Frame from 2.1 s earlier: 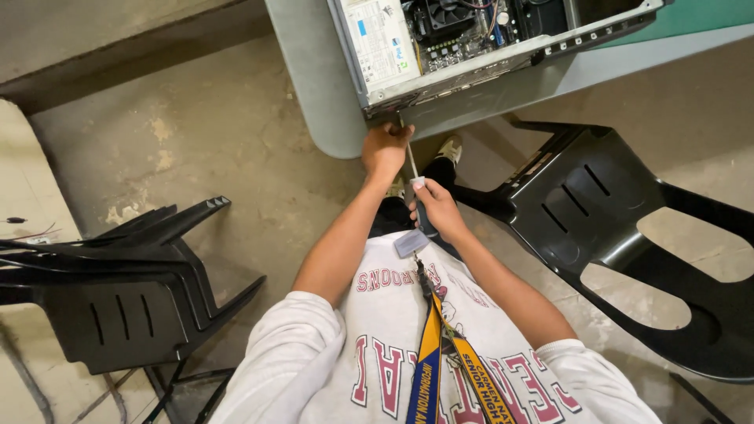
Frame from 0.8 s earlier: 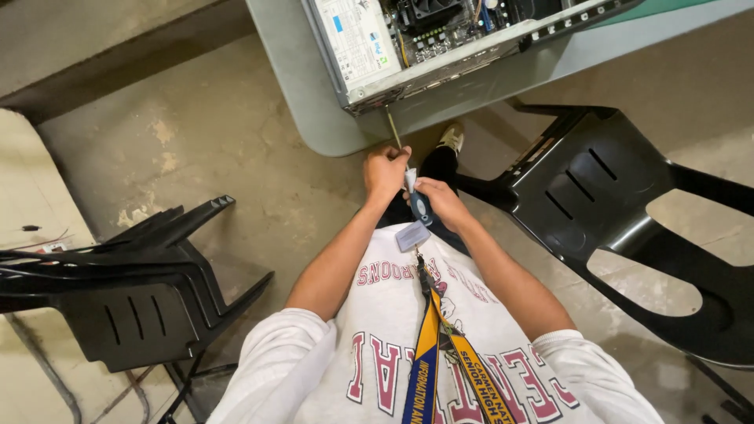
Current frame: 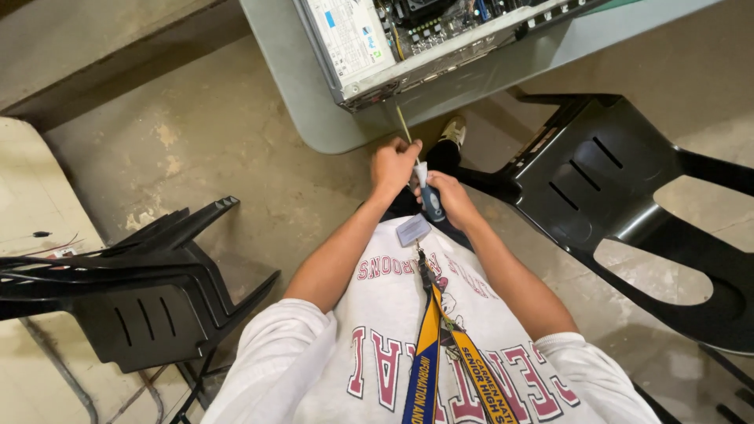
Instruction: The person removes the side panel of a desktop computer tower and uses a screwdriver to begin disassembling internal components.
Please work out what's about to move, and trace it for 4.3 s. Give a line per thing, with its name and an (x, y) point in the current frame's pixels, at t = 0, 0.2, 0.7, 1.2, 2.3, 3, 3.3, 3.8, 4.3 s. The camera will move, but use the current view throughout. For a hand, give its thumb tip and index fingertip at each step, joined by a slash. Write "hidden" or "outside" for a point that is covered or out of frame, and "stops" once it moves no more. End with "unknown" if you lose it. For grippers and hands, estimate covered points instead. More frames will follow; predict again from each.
left hand: (421, 144)/(413, 157) (423, 140)/(415, 152) (421, 140)/(414, 152) (424, 140)/(416, 152) (422, 140)/(415, 150) (416, 136)/(422, 144) (419, 134)/(418, 145) (411, 131)/(414, 141) (422, 125)/(419, 140)
right hand: (424, 178)/(415, 178) (428, 176)/(416, 176) (428, 175)/(416, 177) (429, 175)/(417, 178) (428, 175)/(419, 175) (416, 166)/(425, 158) (417, 155)/(416, 156) (413, 153)/(412, 157) (416, 151)/(411, 159)

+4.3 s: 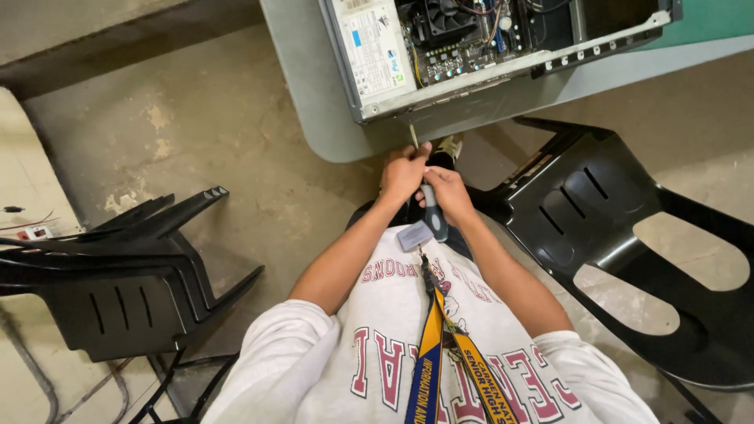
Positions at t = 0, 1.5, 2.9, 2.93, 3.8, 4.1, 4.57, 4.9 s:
screwdriver with blue-gray handle: (425, 184) (429, 186) (437, 199) (437, 198) (420, 201) (386, 200) stops
left hand: (432, 147)/(426, 160) (423, 144)/(419, 152) (404, 120)/(408, 122) (403, 122)/(408, 123) (390, 148)/(393, 153) (373, 143)/(382, 153) stops
right hand: (422, 170)/(416, 177) (415, 176)/(418, 177) (439, 187)/(435, 191) (440, 187)/(436, 190) (413, 182)/(407, 182) (378, 184)/(375, 189) stops

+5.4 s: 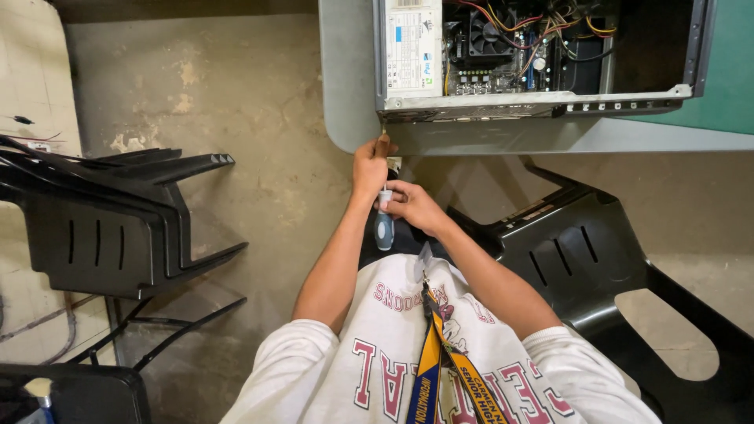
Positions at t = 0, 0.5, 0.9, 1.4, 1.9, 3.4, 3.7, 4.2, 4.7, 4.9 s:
screwdriver with blue-gray handle: (385, 194) (390, 193) (396, 196) (380, 196) (385, 197) (392, 215) (385, 211) (385, 203) stops
left hand: (384, 134)/(397, 147) (391, 142)/(397, 155) (396, 150)/(391, 159) (382, 143)/(392, 155) (386, 140)/(398, 153) (366, 134)/(380, 142) (394, 138)/(402, 139) (391, 127)/(396, 134) stops
right hand: (379, 207)/(376, 188) (382, 183)/(380, 185) (379, 179)/(389, 183) (375, 184)/(377, 185) (374, 182)/(369, 186) (386, 207)/(388, 208) (380, 195)/(379, 196) (381, 184)/(377, 186) (384, 183)/(377, 183) (382, 187)/(373, 188)

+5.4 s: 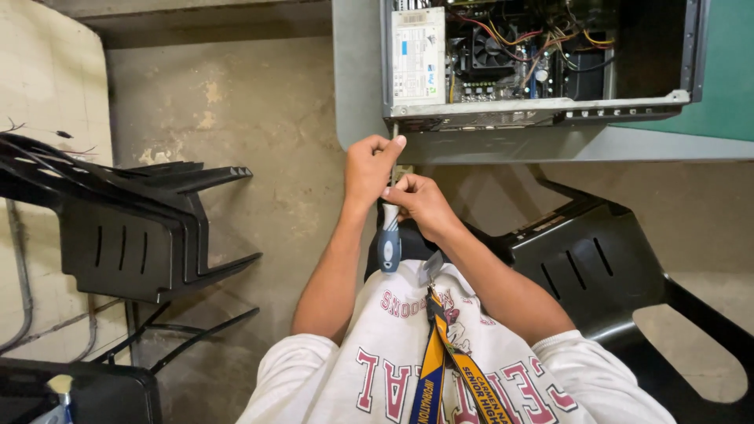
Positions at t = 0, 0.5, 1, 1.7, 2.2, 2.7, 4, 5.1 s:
screwdriver with blue-gray handle: (391, 204) (398, 204) (392, 203) (406, 203) (388, 206) (396, 204) (386, 207) (420, 214)
left hand: (399, 138)/(397, 152) (398, 136)/(408, 154) (404, 141)/(407, 159) (402, 142)/(408, 160) (402, 143)/(399, 162) (407, 149)/(401, 160) (391, 117)/(385, 143) (393, 124)/(402, 127)
right hand: (381, 191)/(392, 198) (395, 186)/(384, 192) (388, 184)/(385, 194) (401, 183)/(386, 190) (376, 190)/(391, 197) (384, 191)/(398, 197) (387, 190)/(382, 193) (412, 201)/(414, 206)

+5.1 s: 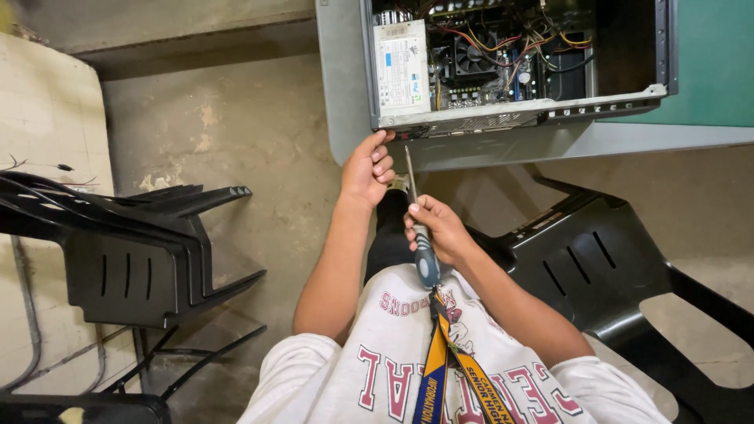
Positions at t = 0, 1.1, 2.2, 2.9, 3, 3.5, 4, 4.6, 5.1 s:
screwdriver with blue-gray handle: (418, 219) (441, 215) (538, 183) (719, 111) (716, 96) (745, 49) outside outside (752, 29)
left hand: (384, 133)/(393, 135) (387, 147)/(391, 144) (461, 195)/(471, 190) outside outside outside outside outside outside
right hand: (409, 207)/(411, 211) (433, 197)/(434, 202) (529, 179)/(533, 180) (717, 89)/(718, 96) (713, 78)/(711, 84) (738, 34)/(729, 43) outside/(742, 39) outside (749, 21)/(738, 13)

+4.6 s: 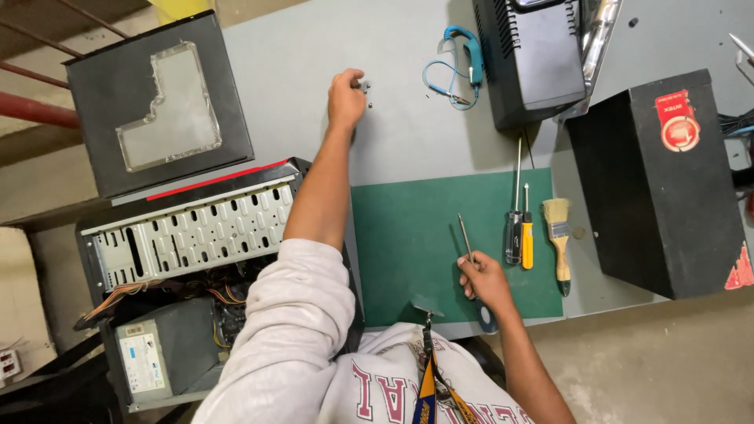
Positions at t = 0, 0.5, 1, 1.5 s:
screwdriver with blue-gray handle: (475, 269) (459, 259) (447, 244) (379, 267)
left hand: (348, 94)/(363, 74) (261, 109)/(266, 87) (178, 350)/(120, 347) (172, 352)/(151, 335)
right hand: (460, 260)/(460, 268) (453, 255)/(449, 242) (437, 234)/(442, 220) (372, 258)/(369, 250)

